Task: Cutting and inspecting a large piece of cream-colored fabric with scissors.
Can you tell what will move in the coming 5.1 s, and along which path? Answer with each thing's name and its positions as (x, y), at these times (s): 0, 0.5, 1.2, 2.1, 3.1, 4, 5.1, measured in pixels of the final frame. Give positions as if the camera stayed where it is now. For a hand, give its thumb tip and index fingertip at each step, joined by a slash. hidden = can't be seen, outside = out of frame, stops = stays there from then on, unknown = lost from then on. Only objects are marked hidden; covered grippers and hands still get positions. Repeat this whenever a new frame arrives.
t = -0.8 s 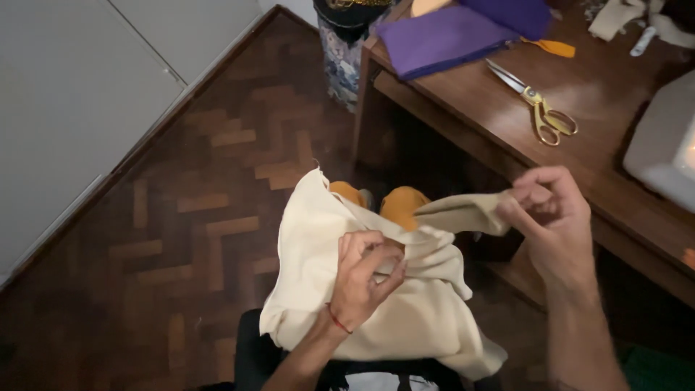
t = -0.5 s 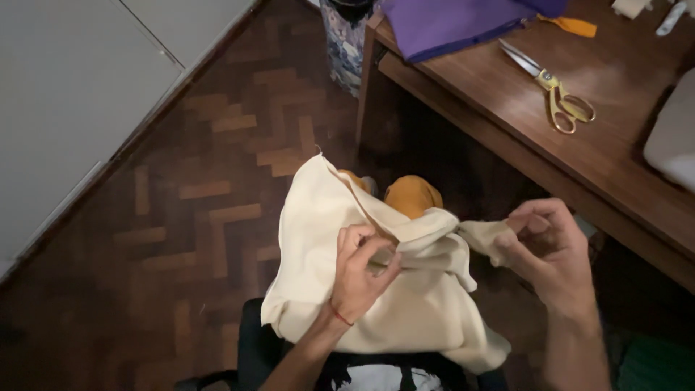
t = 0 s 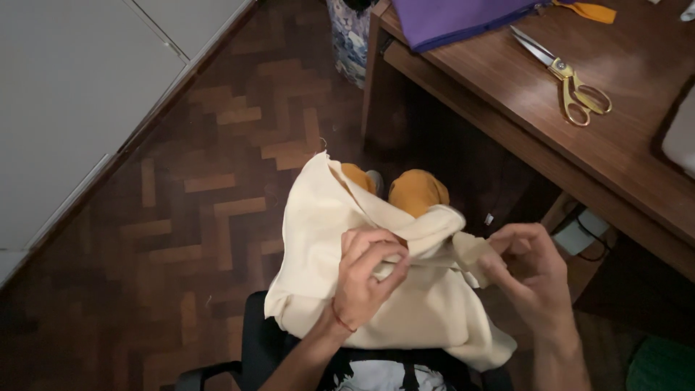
large cream fabric garment: (386, 288) (386, 296) (385, 301) (379, 313) stops
beige fabric band: (471, 252) (478, 262) (463, 266) (388, 223) (345, 232) (314, 248) (333, 241)
left hand: (406, 262)/(401, 253) (382, 343)/(382, 334) (381, 335)/(373, 322) (379, 219)/(375, 220) (320, 217)/(321, 227) (198, 238)/(187, 207) (226, 228)/(222, 219)
right hand: (484, 257)/(498, 235) (495, 273)/(515, 251) (469, 277)/(485, 252) (442, 234)/(458, 218) (374, 261)/(380, 245) (426, 278)/(403, 263) (424, 272)/(418, 249)

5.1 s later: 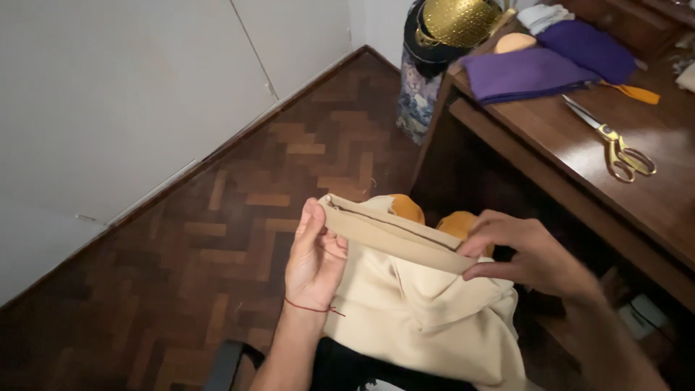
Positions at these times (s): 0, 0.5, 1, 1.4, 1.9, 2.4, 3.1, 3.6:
large cream fabric garment: (421, 306) (421, 306) (421, 306) (421, 306) (410, 307) (415, 304) (443, 277) (441, 305)
beige fabric band: (396, 236) (392, 233) (400, 219) (447, 227) (516, 245) (502, 226) (624, 93) hidden
left hand: (317, 208)/(314, 201) (314, 199)/(311, 218) (323, 200)/(319, 194) (380, 198)/(370, 180) (413, 350)/(412, 340) (436, 336)/(434, 327) (623, 384)/(636, 360) (454, 298)/(453, 293)
right hand: (469, 279)/(466, 257) (462, 279)/(459, 252) (475, 265)/(473, 236) (510, 274)/(520, 243) (554, 239)/(581, 222) (527, 217)/(563, 195) (653, 116)/outside (463, 289)/(471, 260)

